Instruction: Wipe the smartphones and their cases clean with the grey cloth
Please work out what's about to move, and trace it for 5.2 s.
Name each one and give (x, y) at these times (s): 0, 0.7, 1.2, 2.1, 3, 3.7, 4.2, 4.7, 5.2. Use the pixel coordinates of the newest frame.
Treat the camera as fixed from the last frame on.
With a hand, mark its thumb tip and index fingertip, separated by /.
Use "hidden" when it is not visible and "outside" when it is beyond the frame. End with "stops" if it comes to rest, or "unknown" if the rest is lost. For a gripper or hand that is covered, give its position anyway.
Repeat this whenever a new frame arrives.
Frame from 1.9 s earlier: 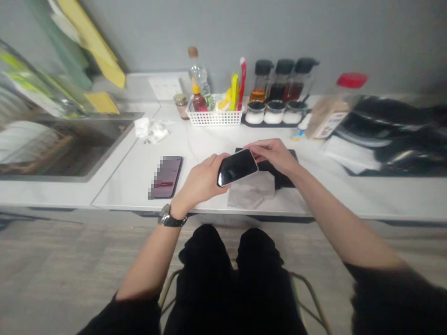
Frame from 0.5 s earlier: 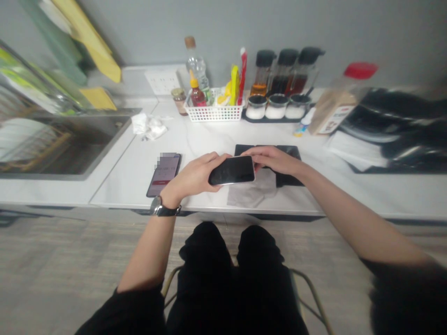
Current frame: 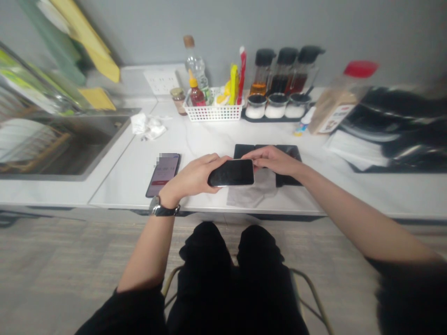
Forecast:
lilac smartphone: (231, 172) (233, 172) (227, 148) (221, 151) (204, 142) (211, 139) (209, 140) (204, 140) (197, 143)
clear phone case with pink patch: (232, 173) (234, 173) (229, 149) (225, 154) (220, 147) (226, 146) (226, 144) (226, 146) (223, 149)
left hand: (219, 185)/(234, 162) (223, 185)/(235, 159) (230, 157)/(229, 141) (227, 145)/(227, 152) (205, 133)/(213, 140) (212, 132)/(217, 143) (207, 132)/(220, 140) (198, 131)/(214, 137) (192, 133)/(207, 139)
right hand: (250, 165)/(239, 164) (250, 164)/(242, 162) (241, 132)/(238, 127) (223, 136)/(229, 138) (214, 148)/(217, 138) (213, 150)/(225, 138) (212, 150)/(226, 134) (217, 149)/(230, 138) (209, 155)/(233, 138)

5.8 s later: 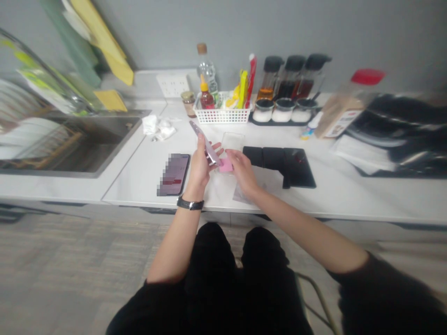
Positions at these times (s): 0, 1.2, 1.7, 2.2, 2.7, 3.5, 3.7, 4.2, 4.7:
lilac smartphone: (206, 143) (202, 162) (208, 168) (227, 171) (233, 174) (247, 181) (248, 182) (250, 185) (251, 181)
clear phone case with pink patch: (230, 154) (208, 132) (213, 139) stops
grey cloth: (261, 184) (261, 184) (261, 184) (259, 186) (292, 188) (254, 170) stops
left hand: (200, 133)/(212, 137) (185, 150)/(216, 151) (205, 153)/(215, 166) (225, 165)/(228, 158) (221, 165)/(237, 159) (238, 167)/(250, 171) (238, 167)/(250, 170) (240, 167)/(256, 171) (240, 166)/(258, 166)
right hand: (227, 153)/(224, 153) (211, 134)/(208, 128) (282, 179)/(290, 189) (269, 190)/(281, 195) (298, 176)/(296, 180) (250, 170)/(243, 169) (246, 168)/(243, 170) (246, 163)/(252, 168) (251, 155)/(256, 163)

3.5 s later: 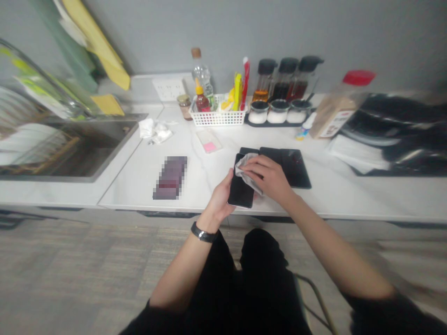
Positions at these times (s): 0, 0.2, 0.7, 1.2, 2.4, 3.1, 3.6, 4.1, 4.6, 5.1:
lilac smartphone: (242, 182) (243, 184) (245, 187) (246, 183) (236, 163) (234, 147) (234, 148) (235, 150) (235, 151) (238, 152)
grey cloth: (248, 172) (247, 173) (247, 171) (249, 173) (244, 158) (238, 157) (228, 165) (234, 164) (240, 163) (238, 166)
left hand: (233, 169)/(245, 173) (234, 169)/(245, 172) (235, 169)/(250, 173) (235, 168)/(253, 168) (232, 151)/(249, 153) (230, 137)/(237, 139) unknown
right hand: (244, 172)/(238, 171) (240, 170)/(237, 172) (241, 165)/(246, 169) (245, 157)/(250, 165) (244, 147)/(247, 151) (240, 150)/(234, 152) (237, 160)/(230, 165) (236, 165)/(230, 170) (237, 157)/(236, 158) (239, 159)/(235, 160)

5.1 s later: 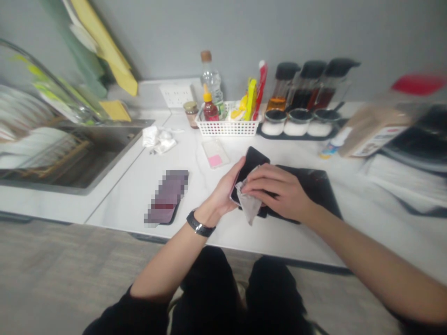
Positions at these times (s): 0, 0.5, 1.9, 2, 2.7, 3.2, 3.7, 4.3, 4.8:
lilac smartphone: (249, 175) (252, 194) (251, 164) (250, 163) (256, 173) (259, 177) (265, 180) (256, 173) (248, 166)
grey cloth: (249, 202) (265, 168) (285, 162) (283, 162) (272, 164) (270, 176) (284, 188) (282, 186) (274, 166)
left hand: (244, 161)/(258, 167) (275, 182)/(276, 181) (267, 186)/(220, 140) (264, 185)/(222, 141) (273, 191)/(248, 149) (277, 197)/(256, 150) (273, 195)/(270, 154) (261, 182)/(260, 144) (254, 177)/(263, 146)
right hand: (250, 188)/(245, 190) (266, 166)/(269, 170) (281, 148)/(277, 144) (281, 149)/(277, 145) (266, 160)/(263, 157) (261, 167)/(260, 160) (273, 168)/(266, 164) (270, 188)/(267, 190) (271, 153)/(265, 149)

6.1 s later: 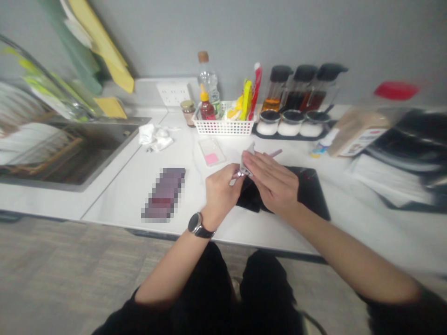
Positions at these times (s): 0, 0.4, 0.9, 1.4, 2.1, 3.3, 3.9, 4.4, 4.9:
lilac smartphone: (255, 165) (255, 165) (255, 167) (256, 168) (258, 164) (258, 157) (245, 153) (250, 157) (253, 163)
grey cloth: (248, 159) (259, 158) (259, 157) (247, 168) (272, 149) (257, 155) (269, 161) (274, 154) (261, 163)
left hand: (243, 171)/(244, 174) (244, 172)/(247, 171) (237, 175)/(248, 169) (240, 173)/(244, 177) (247, 172)/(250, 168) (249, 166)/(246, 164) (243, 160)/(240, 157) (247, 163)/(244, 162) (250, 166)/(247, 167)
right hand: (253, 174)/(246, 158) (259, 173)/(253, 156) (263, 171)/(255, 154) (255, 179)/(244, 170) (259, 173)/(250, 160) (265, 156)/(259, 156) (282, 140)/(278, 141) (282, 136)/(281, 138) (263, 159)/(260, 159)

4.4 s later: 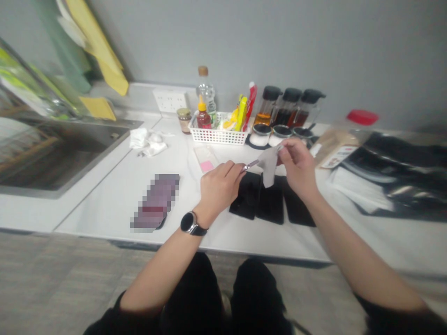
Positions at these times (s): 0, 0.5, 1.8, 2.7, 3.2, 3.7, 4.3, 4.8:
lilac smartphone: (248, 167) (250, 172) (245, 175) (246, 168) (247, 160) (246, 179) stops
grey cloth: (270, 165) (258, 172) (274, 180) (262, 155) (254, 152) (253, 158) (258, 161) (260, 163)
left hand: (245, 172)/(242, 171) (248, 175)/(244, 176) (247, 174)/(235, 163) (240, 173)/(240, 174) (244, 168)/(237, 163) (237, 179)/(240, 165) (238, 163)/(252, 172) (241, 168)/(255, 175)
right hand: (278, 149)/(276, 151) (260, 169)/(258, 169) (265, 163)/(262, 164) (254, 176)/(246, 164) (248, 181)/(238, 164) (250, 185)/(237, 175) (252, 168)/(247, 168) (248, 164)/(251, 168)

